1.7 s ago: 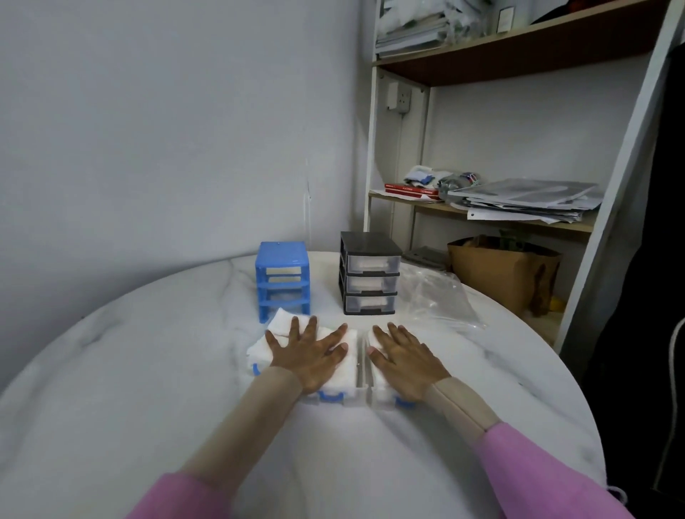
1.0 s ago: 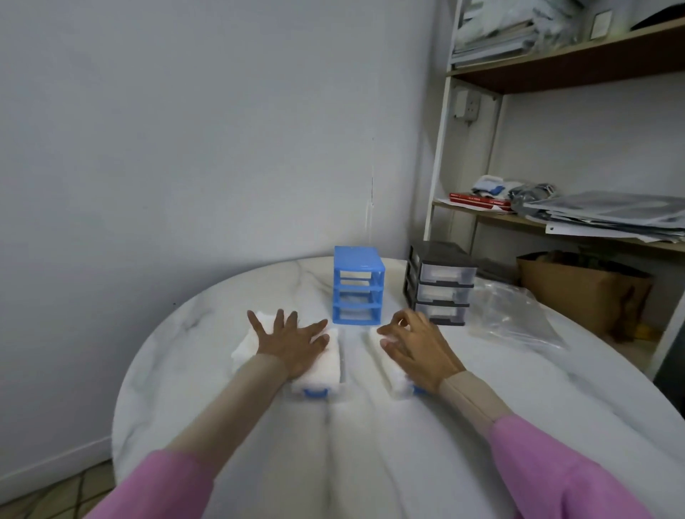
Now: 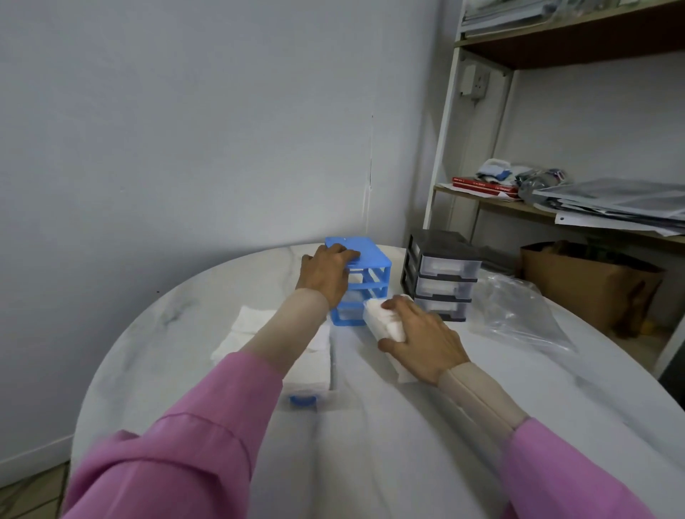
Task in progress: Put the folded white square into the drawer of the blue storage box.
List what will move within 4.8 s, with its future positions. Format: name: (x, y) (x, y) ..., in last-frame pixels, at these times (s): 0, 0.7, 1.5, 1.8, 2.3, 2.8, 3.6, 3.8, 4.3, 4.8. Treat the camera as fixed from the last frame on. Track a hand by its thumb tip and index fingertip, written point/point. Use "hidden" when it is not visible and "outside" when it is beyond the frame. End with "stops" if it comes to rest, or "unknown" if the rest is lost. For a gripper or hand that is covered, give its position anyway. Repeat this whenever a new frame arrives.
blue storage box frame: (361, 279) (371, 291) (370, 290) (369, 290) (369, 289) (378, 288) stops
clear blue-handled drawer with white squares: (394, 337) (402, 322) (406, 314) (406, 311) (404, 307) (409, 312) (402, 303) (402, 298) (397, 299) (395, 295)
left hand: (341, 265)/(356, 244) (377, 273)/(380, 260) (378, 271)/(380, 259) (378, 270)/(381, 259) (376, 272)/(381, 260) (384, 268)/(384, 250) (394, 328)/(384, 285) (398, 324)/(385, 275) (388, 316)/(392, 283) (388, 304)/(395, 281)
right hand: (378, 335)/(383, 298) (386, 326)/(391, 282) (391, 310)/(389, 278) (390, 311)/(395, 278) (379, 285)/(387, 280) (402, 285)/(391, 278) (407, 319)/(398, 283) (407, 315)/(403, 277) (409, 311)/(404, 287) (406, 300)/(410, 278)

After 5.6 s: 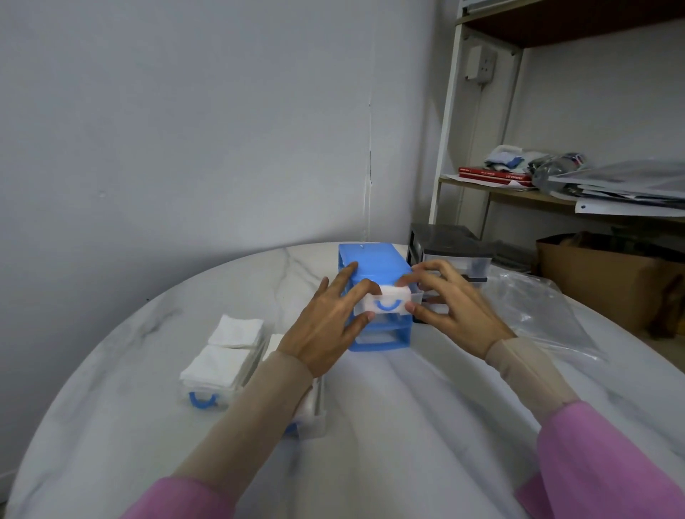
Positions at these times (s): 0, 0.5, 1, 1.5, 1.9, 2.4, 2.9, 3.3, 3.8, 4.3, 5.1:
clear blue-handled drawer with white squares: (303, 400) (303, 400) (303, 400) (303, 400) (303, 400) (302, 399) (374, 373) (395, 361) (392, 369) (391, 354) (389, 347)
left hand: (373, 306)/(379, 289) (372, 301)/(378, 275) (370, 302)/(362, 279) (361, 293)/(356, 275) (297, 305)/(316, 293) (258, 341)/(280, 335) (314, 301)/(343, 282) (349, 288)/(375, 270) (371, 321)/(377, 271) (365, 313)/(377, 271) (355, 308)/(375, 269)
right hand: (402, 302)/(393, 284) (403, 300)/(394, 283) (400, 298)/(402, 283) (392, 292)/(402, 285) (374, 315)/(374, 312) (332, 376)/(320, 347) (395, 352)/(370, 312) (418, 343)/(391, 310) (409, 344)/(385, 313) (410, 325)/(386, 305) (397, 325)/(383, 299)

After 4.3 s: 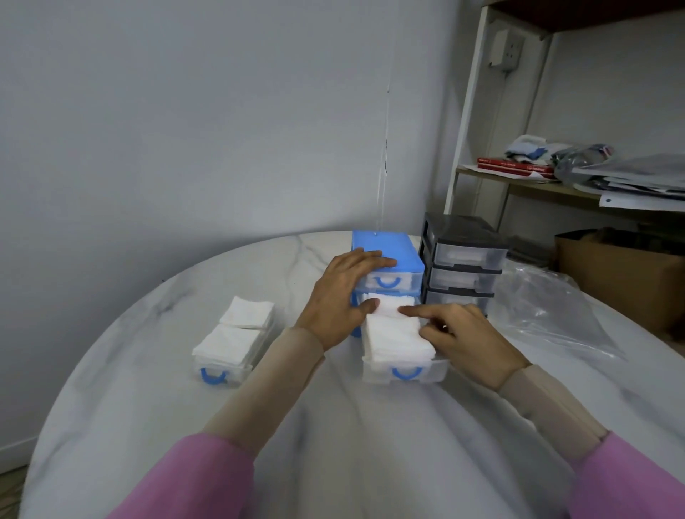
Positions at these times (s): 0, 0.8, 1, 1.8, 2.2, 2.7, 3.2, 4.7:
clear blue-handled drawer with white squares: (399, 340) (397, 334) (389, 329) (392, 327) (388, 316) (387, 314) (387, 311) (386, 305)
left hand: (375, 300)/(389, 258) (365, 295)/(386, 256) (374, 291)/(388, 254) (382, 364)/(381, 309) (386, 343)/(384, 298) (376, 321)/(378, 296) (366, 308)/(368, 302) (323, 299)/(330, 288)
right hand: (420, 313)/(396, 293) (407, 313)/(393, 287) (407, 308)/(397, 291) (398, 366)/(394, 310) (397, 342)/(392, 302) (400, 319)/(395, 303) (402, 311)/(397, 303) (409, 319)/(420, 322)

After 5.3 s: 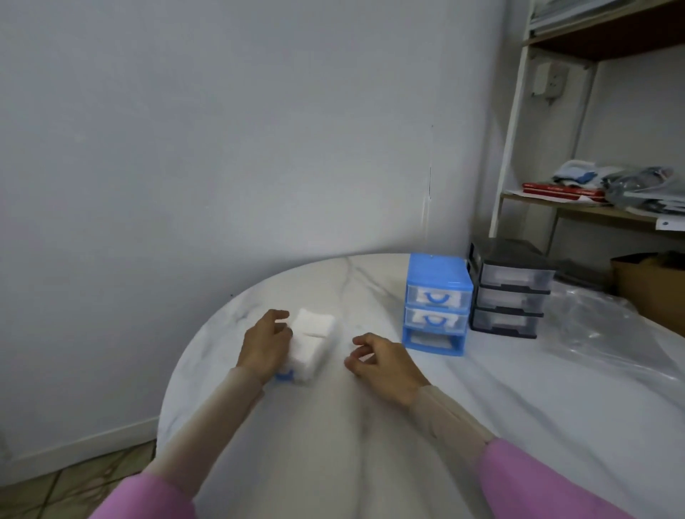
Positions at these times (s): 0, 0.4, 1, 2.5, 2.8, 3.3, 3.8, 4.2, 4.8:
clear blue-handled drawer with white squares: (302, 346) (344, 374) (432, 380) (440, 374) (441, 373) (443, 362) (443, 356) stops
left hand: (283, 328)/(287, 313) (307, 351)/(316, 338) (399, 352)/(399, 340) (413, 333)/(424, 322) (413, 335)/(425, 335) (441, 367)/(435, 329) (444, 374)/(434, 328) (429, 356)/(429, 340) (422, 346)/(428, 342)
right hand: (343, 353)/(348, 335) (368, 364)/(373, 349) (455, 370)/(457, 358) (457, 416)/(437, 325) (448, 412)/(438, 331) (448, 396)/(448, 343) (449, 377)/(453, 335) (452, 362)/(445, 341) (456, 353)/(448, 348)

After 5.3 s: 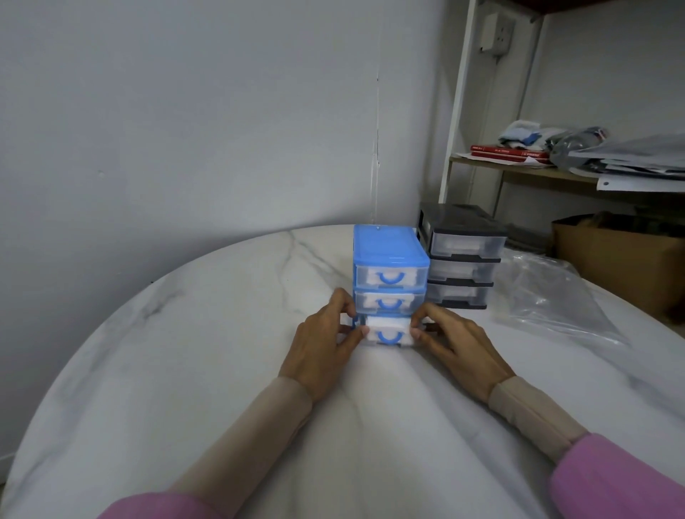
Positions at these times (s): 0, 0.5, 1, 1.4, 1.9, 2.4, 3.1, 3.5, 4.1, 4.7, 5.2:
blue storage box frame: (391, 281) (390, 282) (390, 282) (391, 282) (389, 282) (390, 282) (391, 283) (390, 284) (389, 278) (393, 252) (393, 253)
clear blue-handled drawer with white squares: (391, 276) (391, 276) (391, 276) (391, 276) (391, 276) (391, 276) (391, 276) (391, 276) (391, 274) (397, 244) (397, 247)
clear blue-handled drawer with white squares: (390, 303) (390, 303) (390, 303) (391, 304) (387, 307) (387, 307) (389, 306) (388, 308) (387, 300) (393, 268) (393, 268)
clear blue-handled drawer with white squares: (389, 331) (388, 327) (388, 329) (388, 329) (388, 329) (388, 329) (388, 329) (388, 329) (386, 323) (391, 290) (385, 289)
left hand: (367, 323)/(355, 319) (366, 314)/(352, 305) (360, 299)/(355, 286) (349, 311)/(360, 287) (357, 313)/(359, 291) (355, 320)/(363, 303) (365, 300)/(361, 284) (365, 298)/(360, 287) (366, 287)/(353, 273) (368, 267)/(364, 254) (421, 289)/(442, 281)
right hand: (411, 328)/(416, 330) (409, 320)/(433, 314) (413, 307)/(427, 300) (407, 331)/(389, 308) (403, 341)/(396, 319) (407, 327)/(400, 301) (408, 306)/(408, 305) (409, 304)/(428, 297) (406, 295)/(424, 279) (412, 283)/(415, 261) (475, 289)/(472, 287)

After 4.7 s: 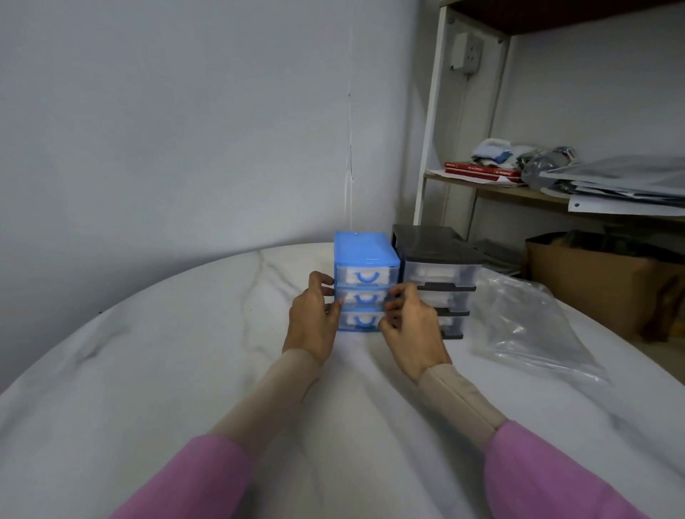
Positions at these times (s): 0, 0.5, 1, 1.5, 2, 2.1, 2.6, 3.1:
clear plastic bag: (532, 321) (532, 321) (532, 321) (575, 344) (657, 358) outside outside outside
left hand: (337, 297)/(333, 283) (392, 323)/(415, 315) (495, 339)/(480, 321) (540, 328)/(529, 335) (611, 329)/(591, 305) (615, 336)/(616, 312) outside outside
right hand: (383, 314)/(387, 291) (450, 323)/(447, 320) (557, 339)/(584, 329) (594, 371)/(591, 358) outside outside outside outside

